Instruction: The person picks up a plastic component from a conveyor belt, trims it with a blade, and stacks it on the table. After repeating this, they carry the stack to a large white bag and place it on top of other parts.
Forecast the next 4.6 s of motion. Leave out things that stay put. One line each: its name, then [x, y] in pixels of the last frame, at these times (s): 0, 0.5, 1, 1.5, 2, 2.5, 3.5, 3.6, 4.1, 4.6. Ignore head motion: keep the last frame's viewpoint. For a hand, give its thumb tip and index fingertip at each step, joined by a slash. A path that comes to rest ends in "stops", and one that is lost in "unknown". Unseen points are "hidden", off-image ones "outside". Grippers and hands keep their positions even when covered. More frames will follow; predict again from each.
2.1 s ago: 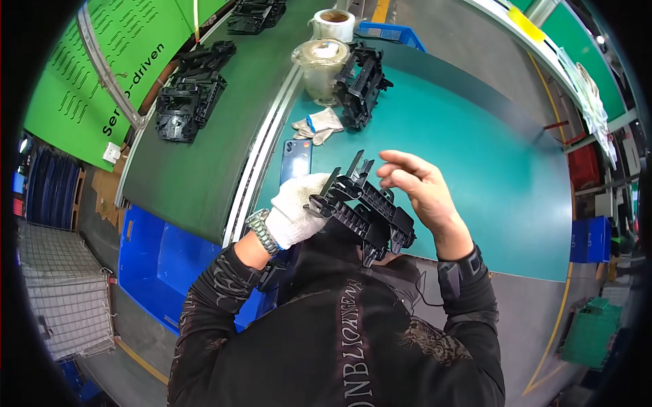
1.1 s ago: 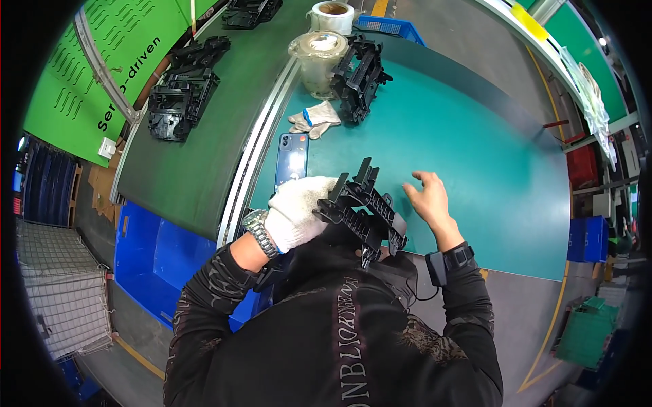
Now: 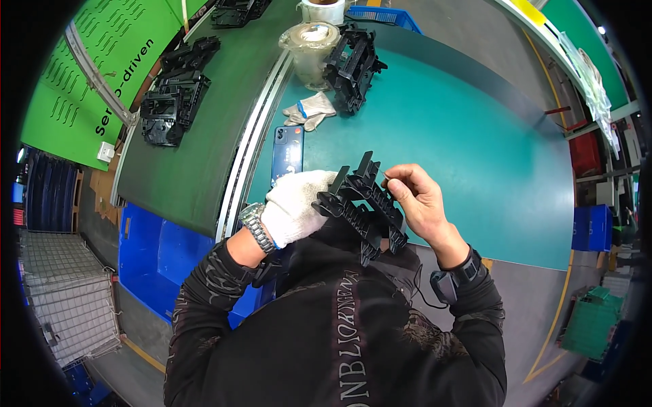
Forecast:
black plastic frame component: [362, 209] [362, 210] [363, 198] [362, 192] [368, 189] [373, 184] [377, 184] [378, 184] [382, 191] [374, 140]
slim metal trimming knife: [388, 180] [395, 170] [394, 171] [394, 172] [393, 165] [393, 149] [398, 142] [396, 144] [400, 140] [432, 154]
left hand: [335, 196]/[343, 185] [338, 201]/[342, 189] [338, 198]/[344, 182] [338, 196]/[344, 179] [333, 178]/[343, 178] [341, 191]/[350, 174] [343, 191]/[353, 176] [344, 192]/[354, 176] [349, 174]/[358, 183] [346, 158]/[347, 145]
right hand: [390, 184]/[388, 177] [398, 174]/[396, 167] [395, 176]/[393, 169] [398, 174]/[395, 167] [394, 170]/[391, 162] [398, 157]/[394, 151] [402, 147]/[399, 143] [400, 150]/[396, 145] [404, 145]/[402, 141] [436, 158]/[435, 152]

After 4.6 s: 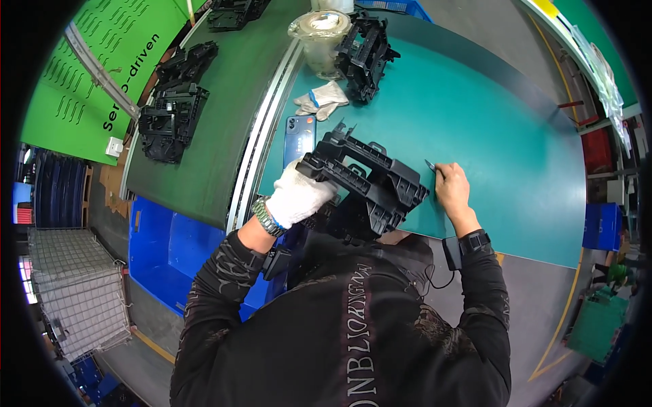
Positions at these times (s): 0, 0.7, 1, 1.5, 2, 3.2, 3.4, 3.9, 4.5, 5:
black plastic frame component: [364, 183] [404, 159] [458, 123] [434, 71] [417, 59] [403, 60] [393, 61] stops
black plastic frame component: [171, 126] [171, 126] [171, 126] [171, 126] [171, 126] [171, 126] [171, 126] [168, 137] [187, 150] [196, 154]
left hand: [341, 182]/[343, 169] [371, 151]/[375, 145] [416, 140]/[423, 115] [411, 91]/[415, 77] [403, 65]/[396, 65] [373, 60]/[380, 49] [280, 90]/[283, 72] [143, 163]/[133, 149] [166, 142]/[174, 124] [177, 131]/[175, 125]
right hand: [437, 171]/[437, 165] [418, 182]/[442, 148] [469, 141]/[467, 123] [440, 89]/[439, 88] [423, 69]/[417, 74] [412, 64]/[412, 70] [410, 68]/[409, 74] [464, 115]/[462, 113] [471, 150]/[472, 145] [466, 156]/[467, 150]

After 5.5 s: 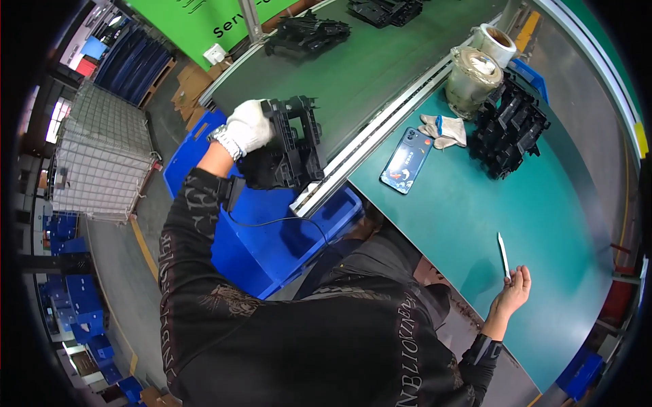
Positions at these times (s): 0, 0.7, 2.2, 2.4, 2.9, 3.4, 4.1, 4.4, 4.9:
black plastic frame component: [283, 144] [439, 267] [434, 266] [433, 266] [440, 266] [488, 235] [553, 192] [537, 166] [532, 159]
left hand: [269, 115]/[266, 114] [420, 219]/[429, 209] [425, 226]/[432, 228] [426, 230]/[433, 229] [438, 236]/[445, 227] [489, 214]/[491, 206] [560, 197]/[565, 181] [545, 164]/[552, 154] [530, 153]/[537, 151]
right hand: [520, 270]/[522, 265] [435, 274]/[443, 238] [471, 238]/[464, 233] [472, 238]/[464, 233] [481, 237]/[473, 231] [532, 263]/[525, 243] [553, 204]/[546, 193] [544, 171]/[538, 170] [536, 161]/[535, 169]

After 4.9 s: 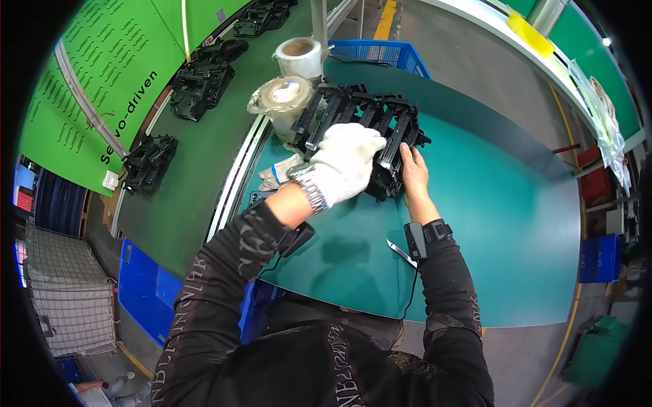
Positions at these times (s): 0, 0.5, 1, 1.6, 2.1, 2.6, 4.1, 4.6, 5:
black plastic frame component: [149, 163] [149, 163] [153, 165] [163, 191] [286, 235] [345, 253] [337, 269] [327, 266] [334, 295]
left hand: [366, 155]/[376, 145] [142, 192]/[132, 192] [140, 158]/[130, 182] [157, 208]/[159, 207] [251, 264]/[250, 261] [302, 273]/[297, 270] [308, 271]/[310, 253] [298, 265]/[304, 253] [310, 286]/[318, 276]
right hand: [402, 145]/[412, 149] [446, 175]/[440, 177] [451, 196]/[448, 194] [453, 198]/[452, 195] [359, 229]/[348, 215] [389, 261]/[375, 245] [352, 302]/[359, 281] [354, 314]/[354, 287] [344, 252]/[339, 243]

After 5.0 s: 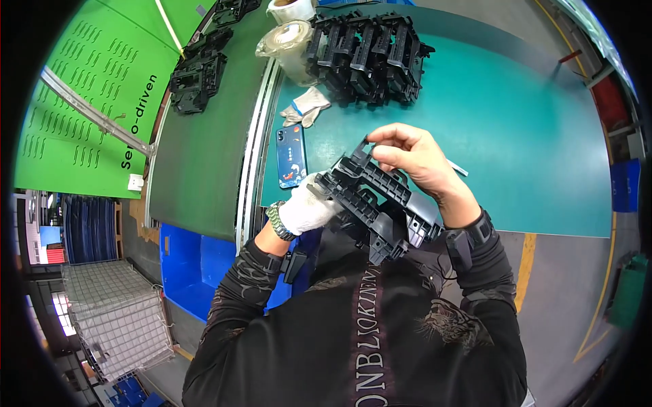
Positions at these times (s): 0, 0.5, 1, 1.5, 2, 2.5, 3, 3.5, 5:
slim metal trimming knife: [457, 168] [457, 168] [432, 153] [444, 157] [394, 166] [394, 167] [397, 166] [403, 157] hidden
left hand: [350, 197]/[357, 185] [350, 200]/[353, 193] [343, 201]/[348, 191] [353, 205]/[359, 188] [360, 210]/[364, 191] [359, 213]/[364, 197] [356, 207]/[363, 196] [353, 209]/[357, 198] [345, 207]/[355, 198]
right hand: [377, 144]/[371, 140] [378, 145]/[368, 148] [434, 155]/[438, 147] [443, 147]/[444, 139] [398, 173]/[390, 161] [403, 175]/[392, 165] [404, 174]/[393, 160] [407, 165]/[398, 154] [409, 154]/[402, 148]

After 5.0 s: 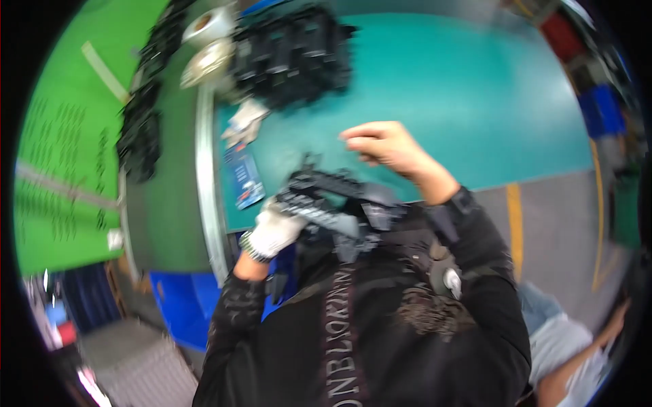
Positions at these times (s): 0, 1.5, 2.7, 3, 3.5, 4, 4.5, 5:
black plastic frame component: [338, 207] [408, 38] [371, 43] [371, 41] [373, 40] [369, 42] [358, 42] [358, 42]
left hand: [307, 212]/[313, 201] [395, 63]/[395, 35] [348, 47]/[347, 42] [350, 38]/[349, 41] [352, 41]/[349, 41] [351, 49]/[349, 41] [186, 142]/[178, 137] [154, 153]/[138, 158]
right hand: [351, 143]/[344, 139] [426, 55]/[410, 53] [383, 48]/[384, 59] [383, 45]/[386, 53] [381, 44]/[389, 46] [380, 48]/[390, 51] [449, 96]/[448, 93] [467, 144]/[468, 139]

